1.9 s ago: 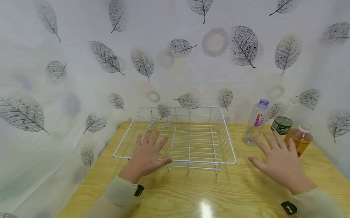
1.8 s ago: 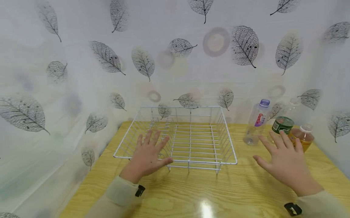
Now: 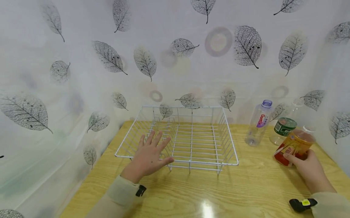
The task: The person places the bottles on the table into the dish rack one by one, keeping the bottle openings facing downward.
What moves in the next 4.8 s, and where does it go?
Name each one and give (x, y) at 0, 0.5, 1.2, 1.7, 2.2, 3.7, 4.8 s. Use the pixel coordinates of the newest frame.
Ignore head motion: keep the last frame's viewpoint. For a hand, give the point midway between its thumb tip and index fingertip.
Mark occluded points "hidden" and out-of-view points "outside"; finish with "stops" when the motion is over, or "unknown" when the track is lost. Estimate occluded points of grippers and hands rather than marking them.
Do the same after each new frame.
red and gold labeled tea bottle: (295, 147) (280, 138) (228, 140) (201, 143) (199, 142) (206, 133) (217, 136)
left hand: (172, 148) (172, 146) (188, 144) (201, 145) (199, 144) (203, 138) (167, 131)
right hand: (294, 149) (282, 142) (235, 144) (210, 143) (204, 144) (218, 122) (217, 125)

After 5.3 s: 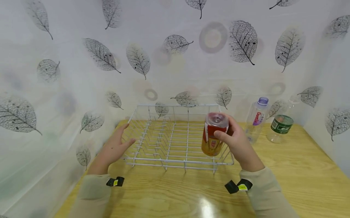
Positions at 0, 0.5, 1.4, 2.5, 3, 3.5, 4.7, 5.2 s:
red and gold labeled tea bottle: (214, 135) (215, 135) (204, 128) (180, 106) (181, 109) stops
left hand: (131, 130) (120, 131) (120, 137) stops
right hand: (215, 123) (217, 123) (206, 116) (180, 94) (180, 97) (182, 97) (215, 86) (264, 98)

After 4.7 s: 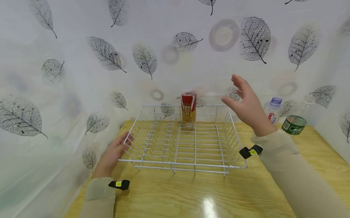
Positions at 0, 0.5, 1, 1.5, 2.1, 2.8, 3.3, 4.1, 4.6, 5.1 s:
clear bottle with purple label: (271, 113) (271, 113) (271, 113) (271, 113) (264, 124) (270, 123) (264, 121) (235, 141) (243, 160) (233, 163)
left hand: (127, 139) (127, 138) (127, 139) (127, 138) (127, 139) (127, 138) (134, 129) (204, 144) (220, 154) (215, 159)
right hand: (228, 86) (280, 99) (279, 120) (268, 127) (260, 131) (261, 130) (252, 129) (235, 146) (228, 155) (223, 158)

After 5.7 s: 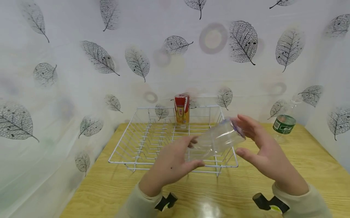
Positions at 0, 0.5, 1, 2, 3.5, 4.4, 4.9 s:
clear bottle with purple label: (215, 140) (223, 151) (225, 155) (232, 155) (233, 148) (218, 109) (203, 105)
left hand: (202, 151) (219, 158) (222, 164) (156, 133) (123, 139) stops
right hand: (236, 134) (235, 131) (225, 140) (230, 136) (235, 124) (218, 90) (203, 87)

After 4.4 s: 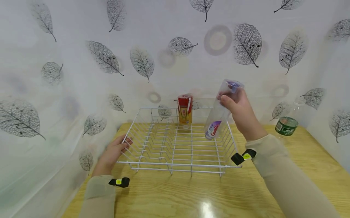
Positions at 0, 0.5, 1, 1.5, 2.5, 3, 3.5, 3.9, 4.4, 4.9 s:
clear bottle with purple label: (222, 110) (207, 106) (201, 108) stops
clear bottle with green label: (289, 122) (289, 122) (289, 122) (289, 122) (289, 122) (289, 122) (289, 122) (289, 122) (281, 116) (283, 117)
right hand: (223, 91) (207, 89) (203, 92) (200, 96) (233, 90) (279, 96) (310, 108) (296, 118) (279, 122) (278, 127)

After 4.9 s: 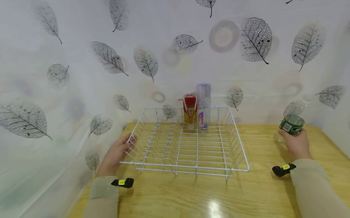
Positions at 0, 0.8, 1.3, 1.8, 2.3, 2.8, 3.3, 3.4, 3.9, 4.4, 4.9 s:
clear bottle with green label: (294, 120) (296, 117) (272, 118) (220, 134) (204, 150) (200, 154) (199, 155) (198, 155) (196, 153) (199, 151) (203, 152)
left hand: (130, 138) (129, 133) (151, 131) (191, 143) (204, 150) (200, 151) (199, 152) (199, 152) (199, 150) (203, 147) (207, 146)
right hand: (290, 128) (288, 122) (266, 119) (229, 134) (213, 148) (209, 151) (208, 152) (208, 152) (209, 147) (221, 131) (219, 130)

